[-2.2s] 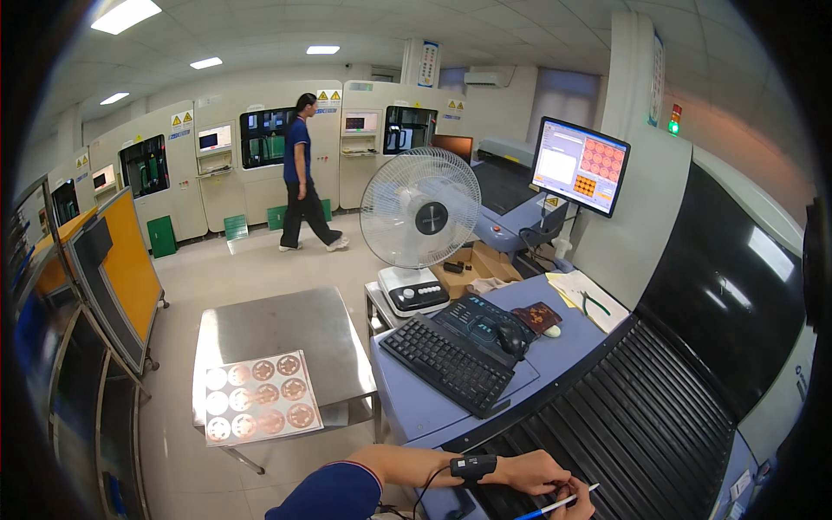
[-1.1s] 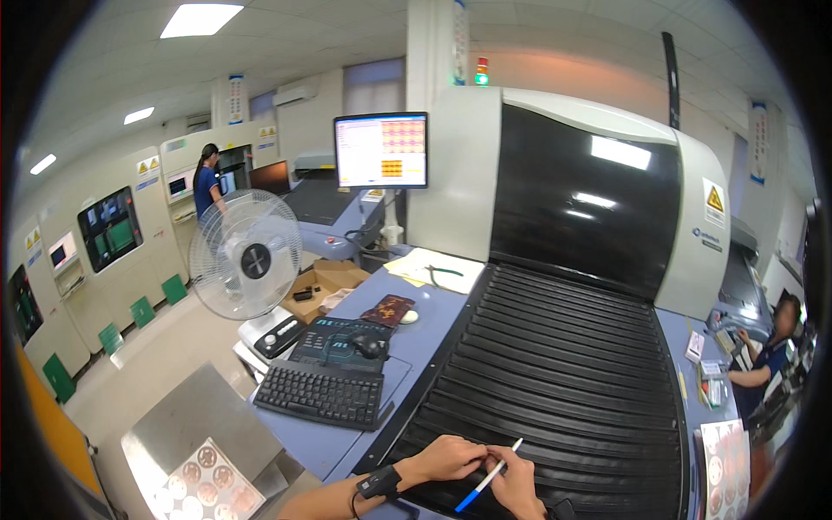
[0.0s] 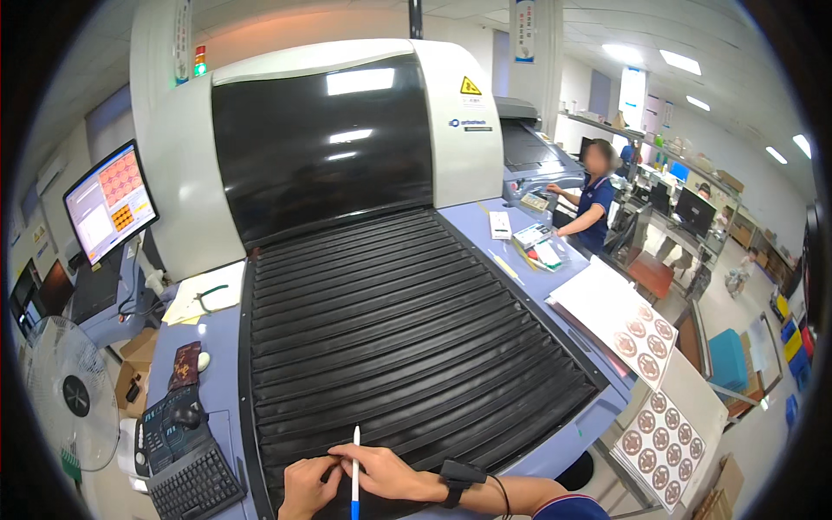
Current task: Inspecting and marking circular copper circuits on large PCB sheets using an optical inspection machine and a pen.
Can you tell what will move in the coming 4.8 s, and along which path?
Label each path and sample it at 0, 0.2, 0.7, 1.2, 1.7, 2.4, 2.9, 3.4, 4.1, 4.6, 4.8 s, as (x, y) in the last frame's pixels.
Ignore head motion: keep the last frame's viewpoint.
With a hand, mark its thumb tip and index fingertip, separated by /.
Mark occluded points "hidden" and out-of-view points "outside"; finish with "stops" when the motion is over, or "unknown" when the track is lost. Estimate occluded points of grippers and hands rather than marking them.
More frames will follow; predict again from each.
white pen with blue cap: (355, 474) (341, 461) (345, 465) (365, 473) (363, 475) (371, 464) (396, 418) (382, 413) (492, 456) (482, 477) (483, 479)
PCB sheet with copper circles: hidden hidden hidden hidden hidden (281, 246) (281, 246) (318, 365) (306, 461) stops
left hand: (340, 470)/(338, 462) (327, 466)/(324, 458) (329, 465)/(327, 457) (349, 463)/(346, 453) (347, 463)/(343, 454) (337, 461)/(330, 459) (287, 443)/(268, 425) (253, 427)/(246, 415) outside outside outside
right hand: (344, 464)/(332, 446) (333, 466)/(322, 449) (336, 464)/(324, 445) (351, 457)/(342, 448) (351, 460)/(342, 451) (358, 449)/(347, 437) (390, 409)/(377, 389) (377, 417)/(369, 390) (453, 461)/(449, 462) (444, 474)/(446, 472) (444, 478)/(447, 477)

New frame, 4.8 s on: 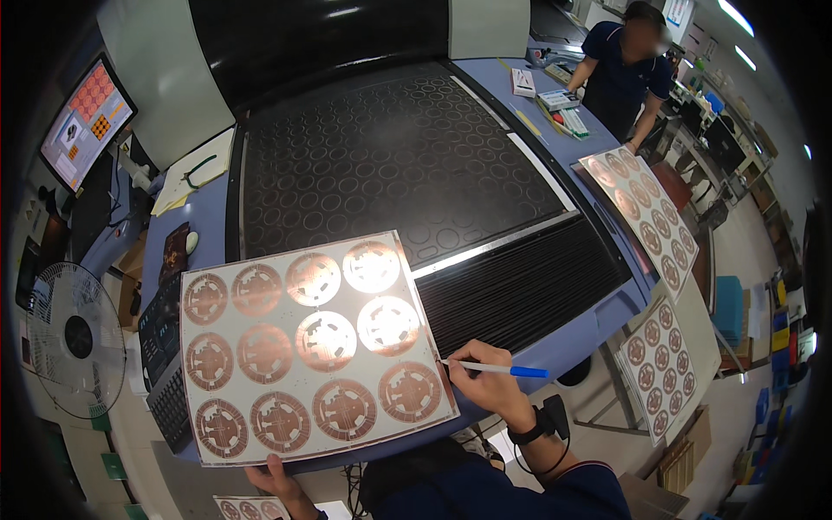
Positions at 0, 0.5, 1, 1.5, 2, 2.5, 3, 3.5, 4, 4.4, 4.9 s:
white pen with blue cap: (494, 368) (497, 372) (500, 378) (503, 380) (536, 348) (541, 322) (539, 323) (616, 349) (631, 419) (633, 406) (628, 438)
PCB sheet with copper circles: (296, 347) (297, 345) (297, 344) (296, 348) (261, 375) hidden outside outside stops
PCB sheet with copper circles: (659, 368) (659, 368) (659, 368) (659, 368) (659, 368) (659, 368) (659, 368) (659, 368) (659, 368) (669, 367) (673, 382)
left hand: (268, 456)/(243, 439) (270, 456)/(244, 440) (269, 457)/(243, 440) (271, 454)/(246, 437) (265, 474)/(245, 447) outside outside outside (241, 472)/(242, 463) (227, 452)/(223, 444) (227, 438)/(221, 435)
right hand: (451, 363)/(455, 361) (454, 367)/(457, 366) (456, 376)/(461, 374) (459, 382)/(462, 381) (492, 345)/(494, 347) (509, 315)/(508, 320) (500, 314)/(498, 322) (595, 329)/(589, 325) (640, 401)/(615, 402) (631, 393)/(621, 396) (634, 417)/(632, 409)

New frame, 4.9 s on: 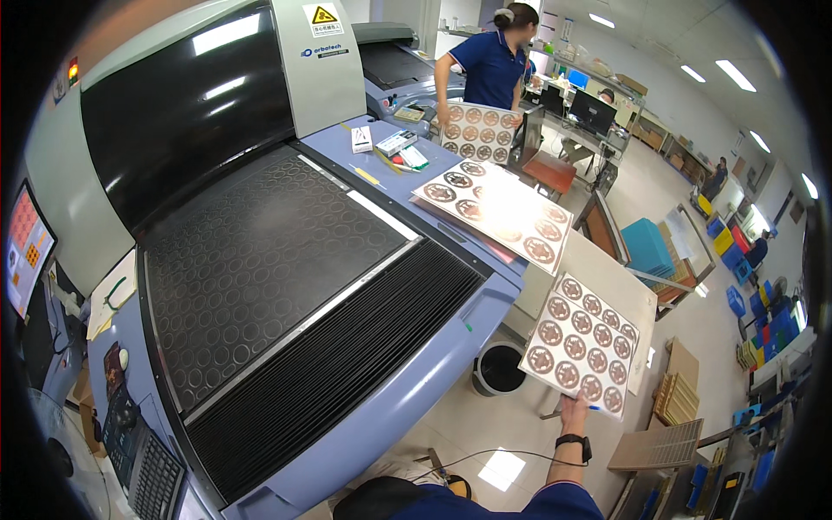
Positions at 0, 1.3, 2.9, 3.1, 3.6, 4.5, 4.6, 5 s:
white pen with blue cap: (588, 407) (488, 337) (313, 311) (330, 338) (317, 346) stops
PCB sheet with copper circles: (584, 342) (234, 364) (219, 291) (219, 315) (209, 317) stops
left hand: outside (176, 500)/(189, 480) (220, 379)/(196, 365) (234, 415)/(209, 400) (227, 427)/(205, 413) stops
right hand: (582, 388)/(577, 382) (464, 307)/(453, 272) (300, 315)/(298, 293) (313, 342)/(309, 316) (302, 355)/(301, 325) (304, 346)/(303, 323) (305, 347)/(302, 323) (301, 355)/(298, 326)

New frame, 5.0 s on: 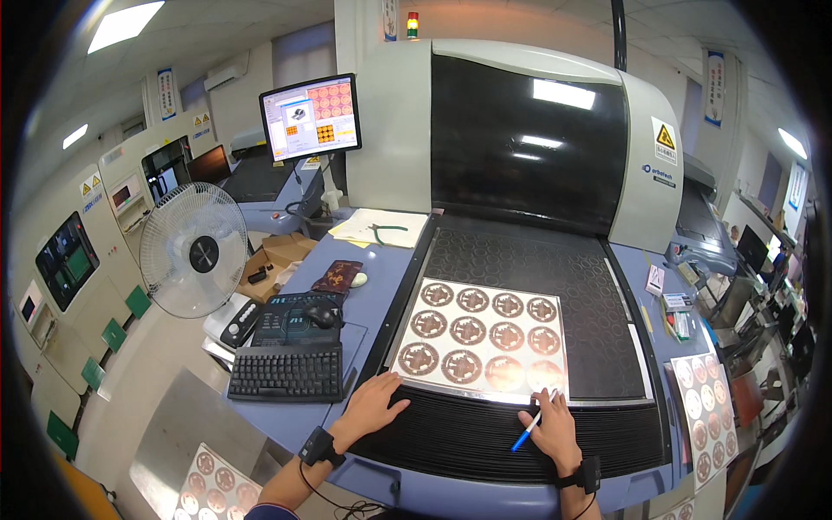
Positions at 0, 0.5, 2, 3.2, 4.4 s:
white pen with blue cap: (534, 421) (538, 422) (470, 435) stops
PCB sheet with copper circles: (486, 334) (488, 335) (488, 256) hidden hidden
left hand: (407, 403)/(400, 380) (408, 402)/(402, 380) (449, 418)/(452, 411) stops
right hand: (522, 417)/(537, 396) (529, 414)/(542, 396) (457, 417)/(461, 415) (451, 426)/(456, 421) (454, 423)/(457, 419)

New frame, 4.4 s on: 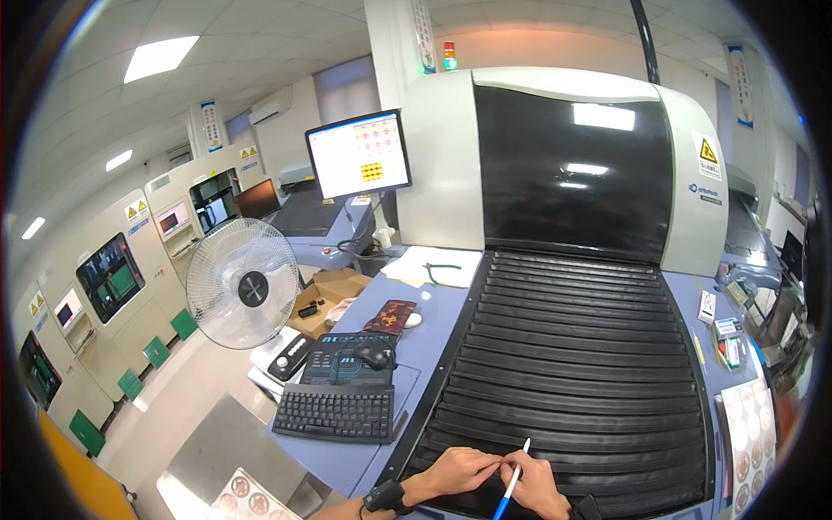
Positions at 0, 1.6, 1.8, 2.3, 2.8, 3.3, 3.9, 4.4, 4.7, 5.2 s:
white pen with blue cap: (512, 482) (514, 486) (513, 483) (516, 484) (518, 484) (517, 485) (520, 483) (532, 474) (533, 469) (538, 476)
left hand: (496, 467)/(501, 458) (499, 472)/(502, 465) (498, 468)/(502, 461) (499, 468)/(502, 461) (500, 469)/(504, 461) (500, 469)/(503, 461) (502, 470)/(506, 463) (513, 465)/(510, 463) (513, 464)/(506, 464) (495, 448)/(490, 442)
right hand: (503, 467)/(507, 463) (507, 470)/(507, 467) (502, 468)/(507, 463) (506, 469)/(510, 464) (508, 467)/(512, 465) (509, 467)/(512, 464) (509, 468)/(512, 466) (516, 463)/(518, 459) (513, 461)/(519, 456) (527, 455)/(529, 455)

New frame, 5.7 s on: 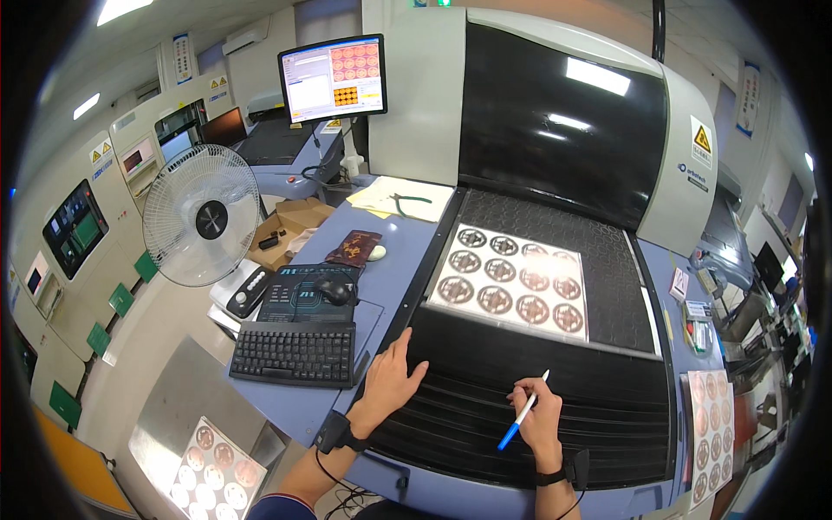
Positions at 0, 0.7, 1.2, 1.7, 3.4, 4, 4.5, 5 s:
white pen with blue cap: (524, 411) (495, 435) (555, 482) (544, 489) (590, 477) outside outside outside
PCB sheet with copper circles: (515, 277) (493, 350) (424, 386) (420, 385) (175, 461) (211, 481) hidden hidden
left hand: (425, 365)/(409, 332) (423, 410)/(406, 365) (332, 445)/(318, 415) (325, 446)/(307, 411) outside/(209, 516) (245, 512)/(238, 509) (274, 425)/(270, 416) (294, 430)/(299, 423)
right hand: (519, 387)/(519, 385) (483, 428)/(506, 401) (528, 466)/(526, 463) (520, 472)/(522, 472) (571, 462)/(569, 464) outside outside outside

